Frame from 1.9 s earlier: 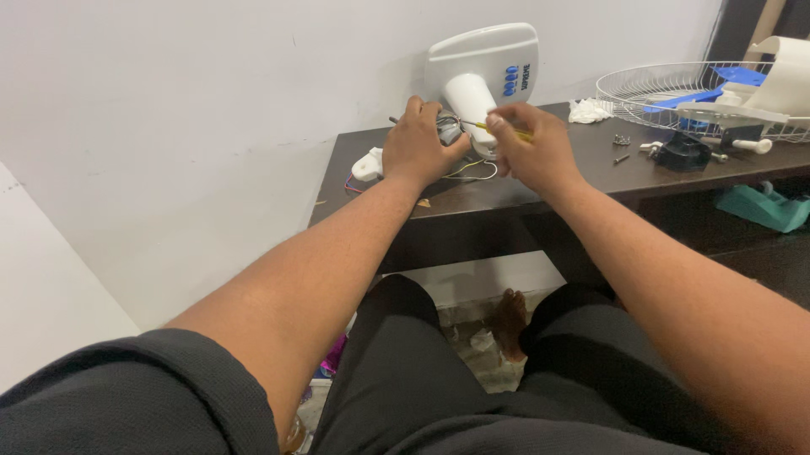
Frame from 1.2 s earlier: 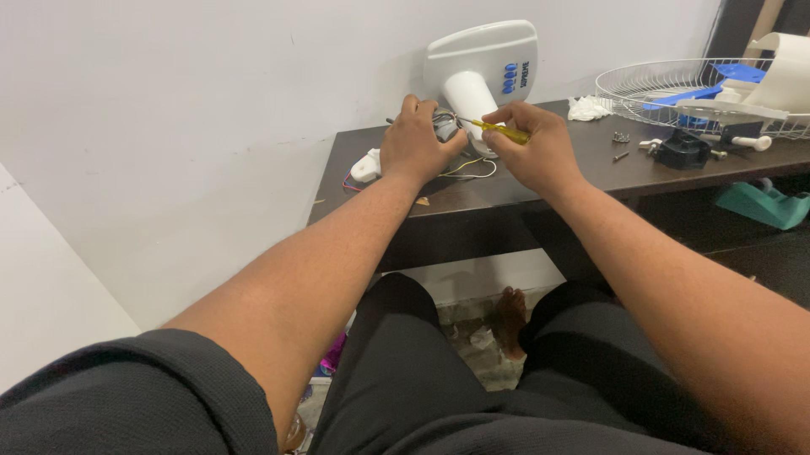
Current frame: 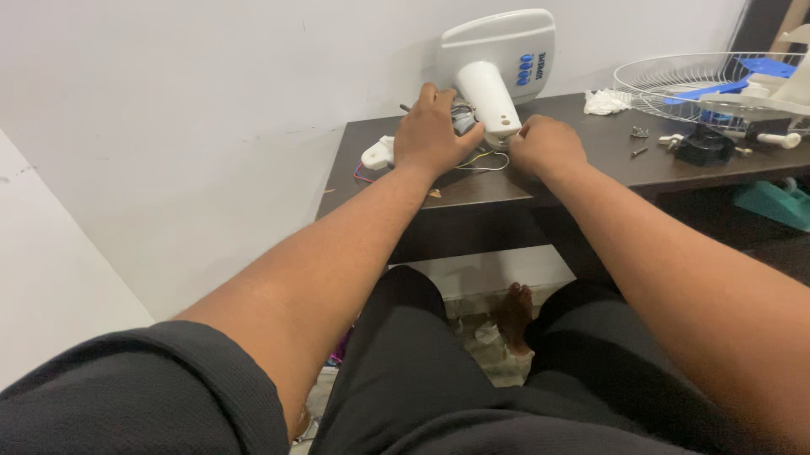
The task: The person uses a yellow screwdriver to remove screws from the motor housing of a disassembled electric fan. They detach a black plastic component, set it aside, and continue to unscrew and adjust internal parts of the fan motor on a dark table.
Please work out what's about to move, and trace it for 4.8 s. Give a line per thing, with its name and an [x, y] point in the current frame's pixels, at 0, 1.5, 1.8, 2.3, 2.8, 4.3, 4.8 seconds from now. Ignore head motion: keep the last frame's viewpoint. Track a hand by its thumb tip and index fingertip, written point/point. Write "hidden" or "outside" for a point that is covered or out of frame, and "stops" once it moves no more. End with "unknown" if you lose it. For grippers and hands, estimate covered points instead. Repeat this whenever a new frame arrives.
left hand: [479, 129]/[451, 97] [456, 107]/[445, 77] [458, 107]/[453, 98] [474, 123]/[456, 98] [482, 125]/[456, 96] [479, 122]/[445, 101] [476, 124]/[444, 103]
right hand: [516, 140]/[524, 137] [478, 109]/[482, 113] [480, 108]/[483, 112] [480, 110]/[482, 115] [514, 144]/[545, 135] [514, 94]/[511, 111] [513, 97]/[512, 113]

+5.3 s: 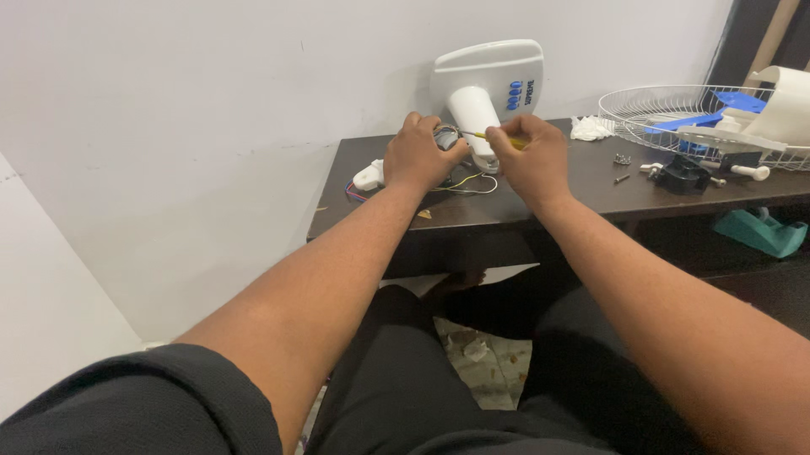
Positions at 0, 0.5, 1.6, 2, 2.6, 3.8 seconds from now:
yellow screwdriver: [502, 139] [504, 139] [500, 140] [496, 138] [499, 138] [539, 168]
right hand: [491, 134]/[497, 140] [488, 135]/[493, 135] [505, 127]/[500, 149] [497, 128]/[492, 143] [486, 140]/[485, 134] [470, 127]/[476, 136]

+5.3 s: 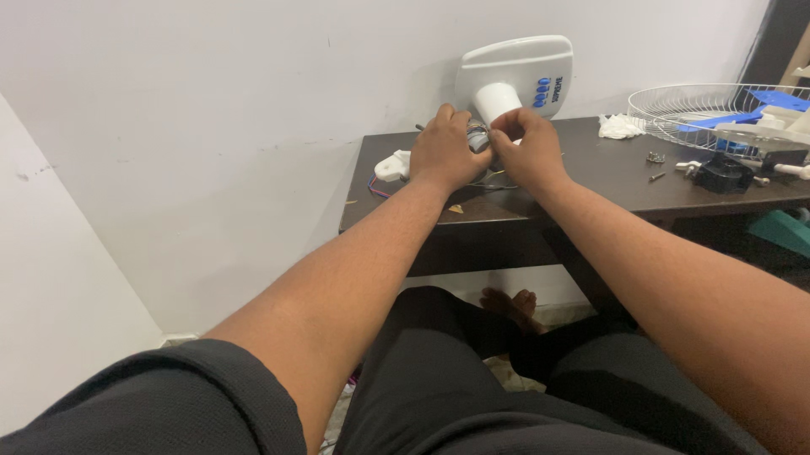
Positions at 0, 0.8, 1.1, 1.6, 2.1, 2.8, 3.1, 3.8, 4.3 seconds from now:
small metal screw: [487, 129] [486, 129] [487, 130] [487, 129] [485, 130] [490, 131] [488, 133] [520, 127] hidden
right hand: [492, 131]/[498, 129] [492, 132]/[496, 133] [495, 130]/[498, 137] [493, 132]/[498, 137] [490, 132]/[497, 136] [496, 134]/[504, 135] [497, 134]/[507, 138] [530, 128]/[538, 131] [655, 169]/[665, 170]

